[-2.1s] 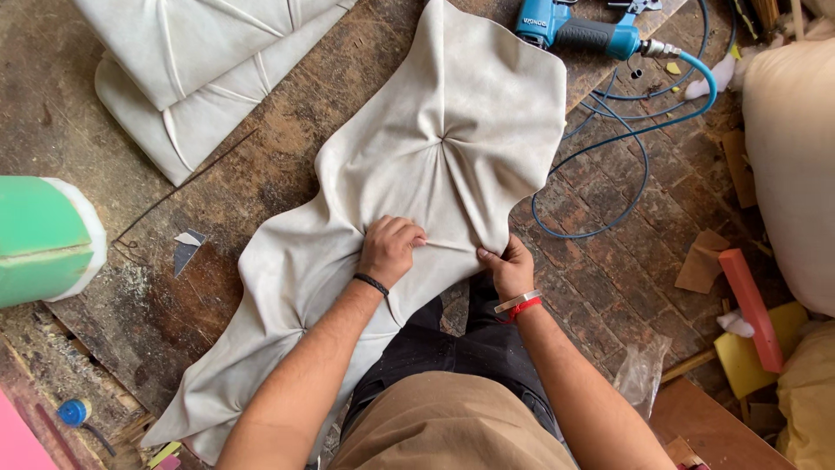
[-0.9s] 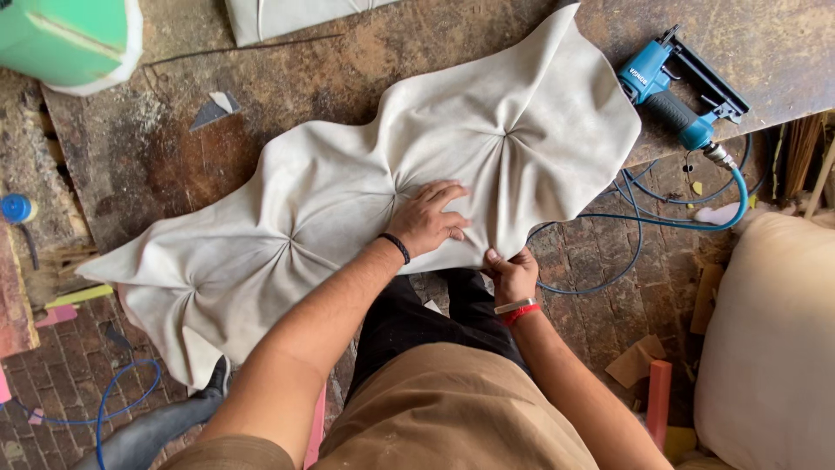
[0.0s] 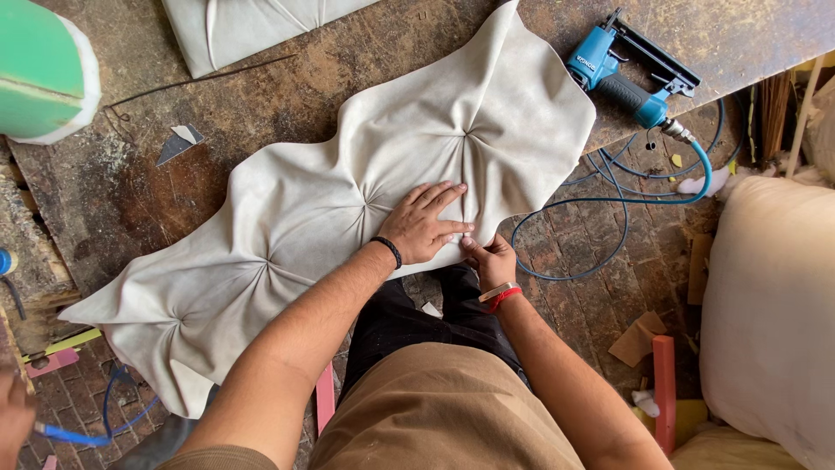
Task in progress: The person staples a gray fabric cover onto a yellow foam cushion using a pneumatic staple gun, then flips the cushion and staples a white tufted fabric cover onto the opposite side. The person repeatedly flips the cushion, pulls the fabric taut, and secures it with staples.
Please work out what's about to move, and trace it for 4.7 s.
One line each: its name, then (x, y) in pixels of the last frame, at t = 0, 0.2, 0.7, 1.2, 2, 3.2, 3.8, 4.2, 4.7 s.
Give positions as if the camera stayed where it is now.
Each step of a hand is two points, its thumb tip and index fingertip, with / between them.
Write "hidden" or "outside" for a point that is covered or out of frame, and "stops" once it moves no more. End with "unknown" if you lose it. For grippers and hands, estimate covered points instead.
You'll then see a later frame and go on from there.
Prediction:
long tufted panel with loose white cover: (346, 215) (346, 216) (339, 207) (318, 198) (302, 169) (243, 184) (236, 187) (238, 191) (262, 246)
blue pneumatic staple gun: (626, 80) (626, 80) (626, 80) (626, 80) (626, 80) (434, 89) (403, 93) (509, 85) (626, 61)
left hand: (454, 237)/(470, 229) (454, 235)/(467, 227) (381, 271)/(391, 229) (335, 252)/(345, 194) (399, 75)/outside (368, 65)/outside (352, 69)/outside (353, 128)/(351, 20) (347, 261)/(355, 220)
right hand: (464, 234)/(467, 229) (461, 233)/(463, 227) (459, 225)/(462, 232) (460, 196)/(460, 198) (408, 94)/(399, 80) (433, 126)/(437, 109) (404, 127)/(416, 118) (495, 121)/(515, 112) (605, 85)/(615, 29)

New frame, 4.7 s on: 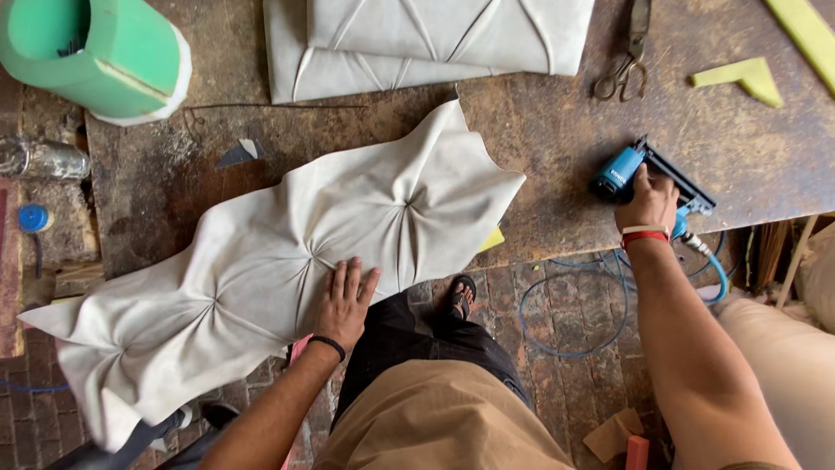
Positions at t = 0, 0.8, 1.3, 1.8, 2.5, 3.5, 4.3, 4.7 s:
long tufted panel with loose white cover: (287, 268) (324, 273) (330, 286) (322, 278) (323, 271) (331, 276) (309, 268) (294, 223)
blue pneumatic staple gun: (648, 187) (656, 209) stops
left hand: (360, 299)/(378, 263) (461, 171)/(443, 127) (443, 131)/(434, 129) (430, 256)/(430, 244) (429, 240)/(426, 243) (470, 280)/(483, 257) (399, 297)/(430, 256) (371, 224)/(404, 156)
right hand: (626, 197)/(642, 154) (489, 258)/(493, 244) (480, 253)/(495, 254) (473, 251)/(484, 247) (488, 267)/(500, 266) (487, 279)/(489, 279) (501, 260)/(504, 263) (494, 152)/(510, 147)

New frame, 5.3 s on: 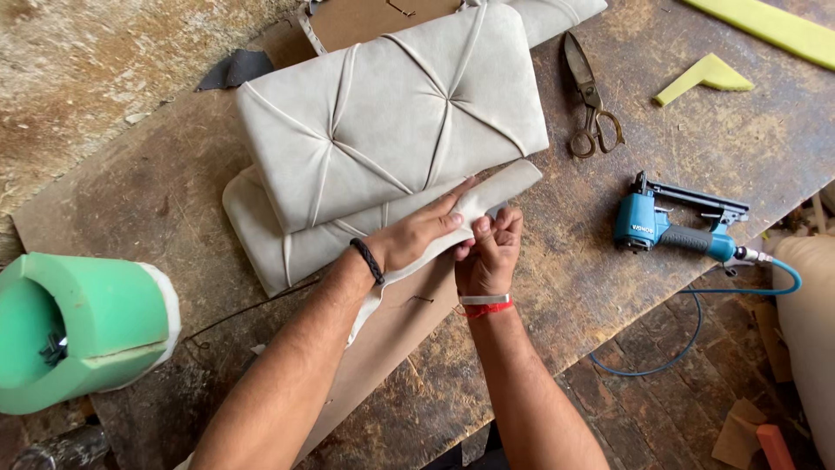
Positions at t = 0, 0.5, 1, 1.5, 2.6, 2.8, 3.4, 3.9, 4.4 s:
long tufted panel with loose white cover: (359, 346) (361, 352) (275, 427) (277, 430) (320, 430) (352, 409) (365, 357) (396, 343) (419, 357)
blue pneumatic staple gun: (678, 225) (678, 225) (597, 214) (544, 265) (622, 205) (622, 217) (612, 216) stops
left hand: (459, 218)/(469, 177) (467, 230)/(470, 182) (463, 228)/(475, 174) (455, 228)/(474, 168) (374, 437)/(368, 382) (426, 390)/(425, 356) (410, 442)/(374, 422) outside (381, 431)/(386, 422)
right hand: (485, 217)/(499, 220) (513, 233)/(527, 219) (580, 234)/(602, 197) (516, 273)/(514, 250) (597, 228)/(601, 185) (586, 226)/(591, 208) (481, 357)/(471, 340) outside/(425, 469) (431, 433)/(433, 432)

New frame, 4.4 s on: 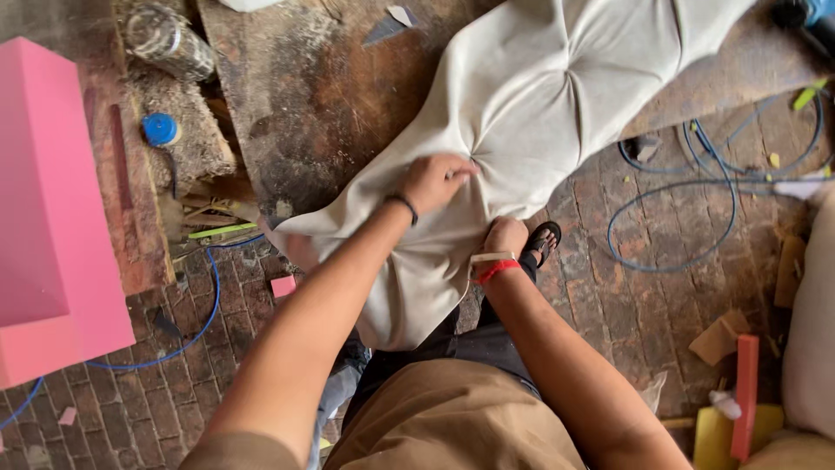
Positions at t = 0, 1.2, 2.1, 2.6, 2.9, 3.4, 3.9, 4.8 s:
left hand: (470, 175)/(478, 169) (447, 243)/(446, 225) (436, 244)/(435, 229) (439, 231)/(439, 229) (472, 228)/(494, 206) (474, 242)/(468, 238) (485, 233)/(496, 221) (473, 240)/(484, 222)
right hand: (499, 213)/(499, 215) (490, 228)/(496, 225) (488, 215)/(494, 210) (485, 233)/(492, 225) (487, 248)/(494, 243) (489, 248)/(498, 248) (491, 245)/(498, 238) (490, 240)/(499, 236)

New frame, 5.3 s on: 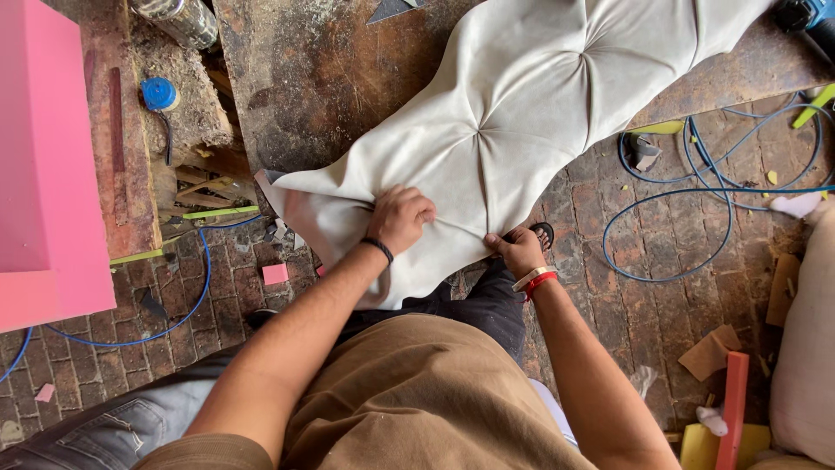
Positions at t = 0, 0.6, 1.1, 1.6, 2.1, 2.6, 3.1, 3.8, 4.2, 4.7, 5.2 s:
long tufted panel with loose white cover: (535, 91) (537, 98) (539, 89) (532, 80) (563, 2) outside outside outside outside outside outside
blue pneumatic staple gun: (809, 18) (809, 18) (809, 18) (809, 18) (809, 18) (809, 18) (809, 18) (701, 32) (460, 85) (473, 92) (510, 107)
left hand: (432, 211)/(429, 214) (477, 233)/(477, 226) (483, 229)/(495, 218) (418, 258)/(441, 221) (414, 218)/(423, 138) (429, 49)/outside (402, 56)/outside (378, 60)/outside (399, 55)/outside (407, 68)/outside (401, 83)/outside
right hand: (486, 234)/(489, 239) (488, 238)/(492, 240) (485, 231)/(483, 235) (474, 226)/(478, 230) (493, 163)/(488, 164) (416, 64)/(408, 62) (601, 54)/(591, 52) (681, 55)/(703, 34) (448, 115)/(455, 110) (456, 120)/(462, 101) (494, 136)/(505, 132)

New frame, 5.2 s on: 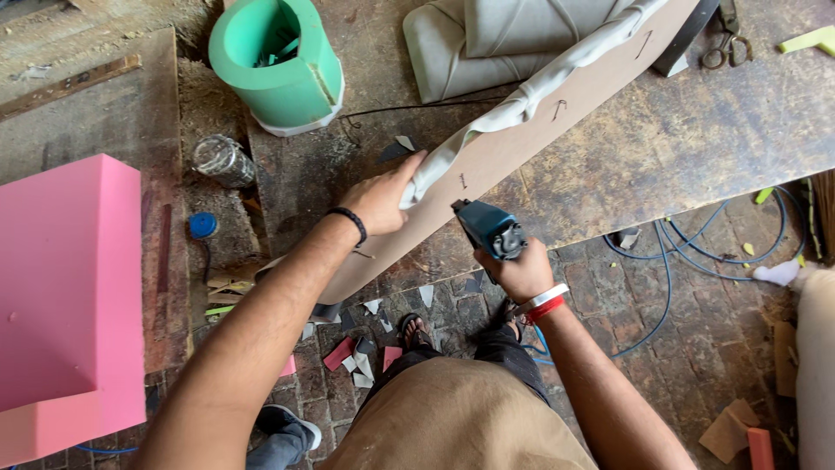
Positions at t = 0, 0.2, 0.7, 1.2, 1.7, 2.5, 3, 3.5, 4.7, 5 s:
long tufted panel with loose white cover: (509, 146) (511, 148) (533, 204) (543, 215) (543, 215) (543, 215) (516, 203) (529, 197) (482, 105) (482, 111)
blue pneumatic staple gun: (491, 232) (548, 240) (682, 259) (732, 311) (790, 417) (794, 333) (659, 257) (599, 272) (591, 156) (596, 165)
left hand: (402, 219)/(422, 150) (409, 226)/(416, 161) (452, 318)/(482, 267) (685, 302)/(723, 252) (742, 405)/(774, 365) (749, 290)/(729, 332) (451, 314)/(451, 259) (445, 322)/(449, 293) (468, 259)/(463, 232) (397, 307)/(392, 290)
right hand: (480, 256)/(489, 250) (532, 257)/(536, 251) (710, 267)/(684, 241) (733, 319)/(709, 286) (773, 432)/(772, 400) (801, 347)/(771, 312) (642, 272)/(647, 275) (587, 289)/(594, 298) (573, 183)/(574, 141) (553, 194)/(547, 176)

